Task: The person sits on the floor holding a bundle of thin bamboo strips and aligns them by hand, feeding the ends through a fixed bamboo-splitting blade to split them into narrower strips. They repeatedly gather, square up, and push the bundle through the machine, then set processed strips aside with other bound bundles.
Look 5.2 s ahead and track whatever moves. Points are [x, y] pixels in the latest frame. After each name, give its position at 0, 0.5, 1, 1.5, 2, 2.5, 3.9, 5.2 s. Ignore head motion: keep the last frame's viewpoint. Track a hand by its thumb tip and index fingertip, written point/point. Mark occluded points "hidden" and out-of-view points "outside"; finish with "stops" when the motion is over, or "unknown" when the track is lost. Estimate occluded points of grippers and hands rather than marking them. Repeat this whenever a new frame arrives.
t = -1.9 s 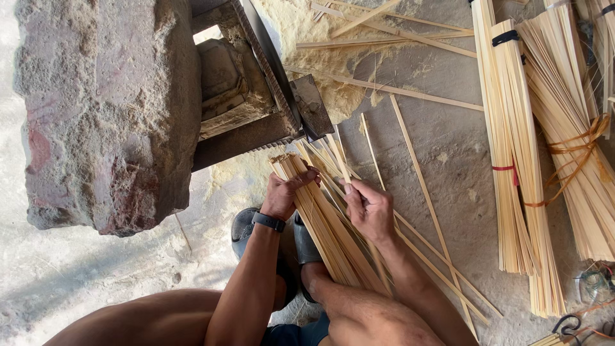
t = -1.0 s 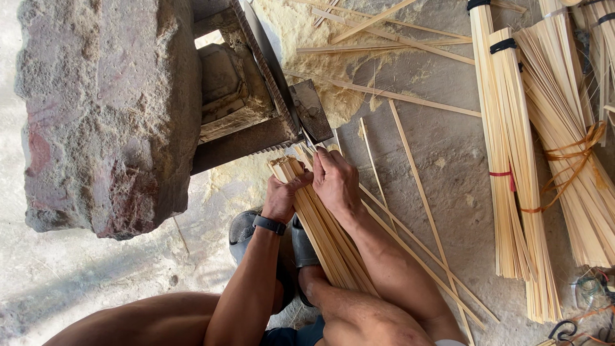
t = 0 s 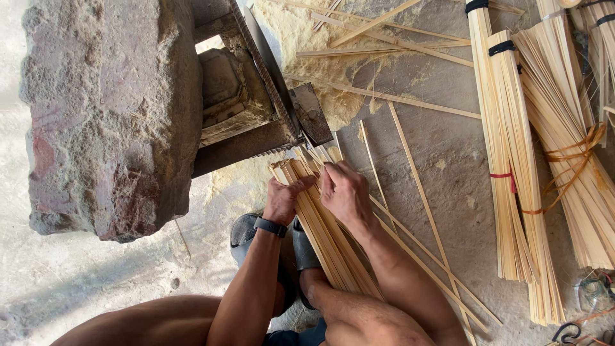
thin bamboo strip: hidden [370, 233] [419, 139] [398, 8] stops
thin bamboo strip: hidden hidden hidden hidden [403, 245] [362, 217] hidden hidden
right hand: [323, 165]/[324, 168] [334, 194]/[334, 193] [402, 135]/[396, 139] [328, 211]/[329, 209] [354, 199]/[354, 197] [313, 151]/[315, 158] [331, 201]/[332, 197] [318, 160]/[319, 160]

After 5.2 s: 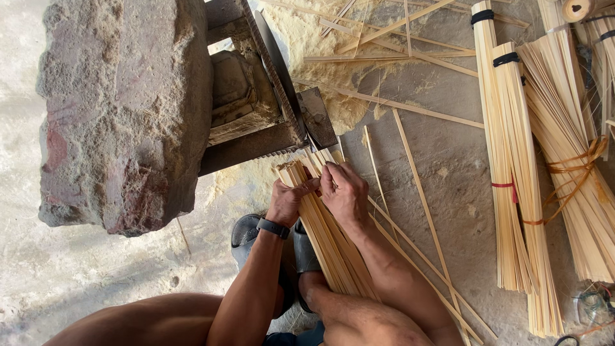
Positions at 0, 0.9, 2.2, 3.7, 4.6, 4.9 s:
right hand: [322, 164]/[323, 164] [319, 163]/[321, 172] [320, 162]/[325, 167] [326, 171]/[329, 176] [330, 176]/[329, 173] [317, 155]/[316, 156]

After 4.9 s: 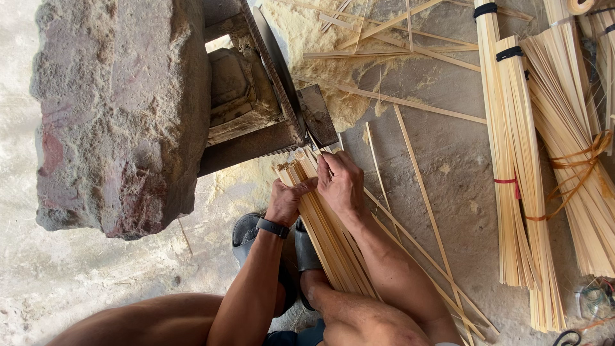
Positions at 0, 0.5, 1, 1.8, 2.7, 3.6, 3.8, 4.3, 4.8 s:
right hand: [318, 153]/[317, 154] [334, 196]/[334, 192] [318, 156]/[319, 159] [319, 159]/[320, 165] [319, 163]/[320, 168] [320, 157]/[319, 160] [320, 149]/[319, 154] [338, 193]/[336, 189] [330, 175]/[330, 173]

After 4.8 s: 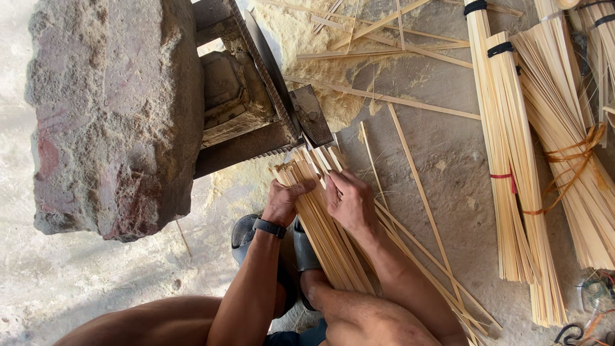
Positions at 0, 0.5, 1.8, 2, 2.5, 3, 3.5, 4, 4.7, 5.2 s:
right hand: [327, 175]/[327, 172] [330, 178]/[329, 181] [314, 158]/[315, 165] [329, 175]/[330, 177] [333, 207]/[332, 207] [336, 183]/[336, 184] [314, 155]/[317, 159] [336, 198]/[336, 192] [337, 193]/[342, 185] [317, 158]/[316, 159]

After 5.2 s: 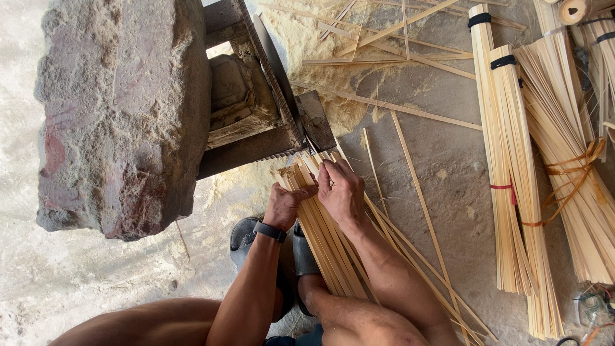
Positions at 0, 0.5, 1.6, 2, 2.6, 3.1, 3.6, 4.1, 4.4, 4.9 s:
left hand: [311, 193]/[315, 181] [318, 185]/[316, 179] [310, 190]/[313, 178] [313, 184]/[311, 178] [314, 192]/[313, 185] [314, 191]/[317, 184] [311, 189]/[299, 198] [316, 188]/[315, 185] stops
right hand: [319, 163]/[318, 164] [338, 212]/[342, 201] [331, 186]/[330, 184] [324, 172]/[325, 175] [321, 171]/[321, 169] [336, 208]/[340, 198] [319, 169]/[319, 172] [336, 209]/[342, 197] [339, 204]/[337, 195] [317, 162]/[318, 164]

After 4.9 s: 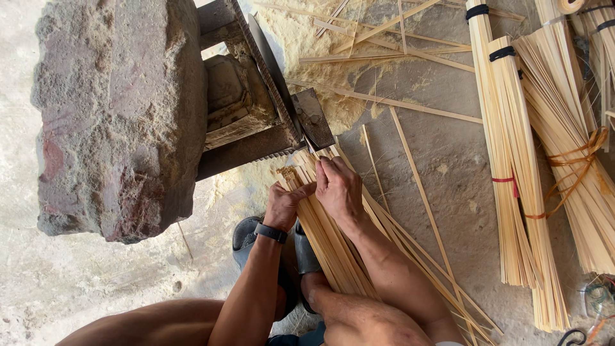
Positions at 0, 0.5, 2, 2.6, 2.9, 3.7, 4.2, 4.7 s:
right hand: [317, 160]/[318, 162] [334, 208]/[332, 202] [316, 164]/[317, 166] [328, 182]/[328, 180] [317, 162]/[318, 165] [315, 161]/[318, 166] [337, 201]/[336, 193] [319, 165]/[320, 168]

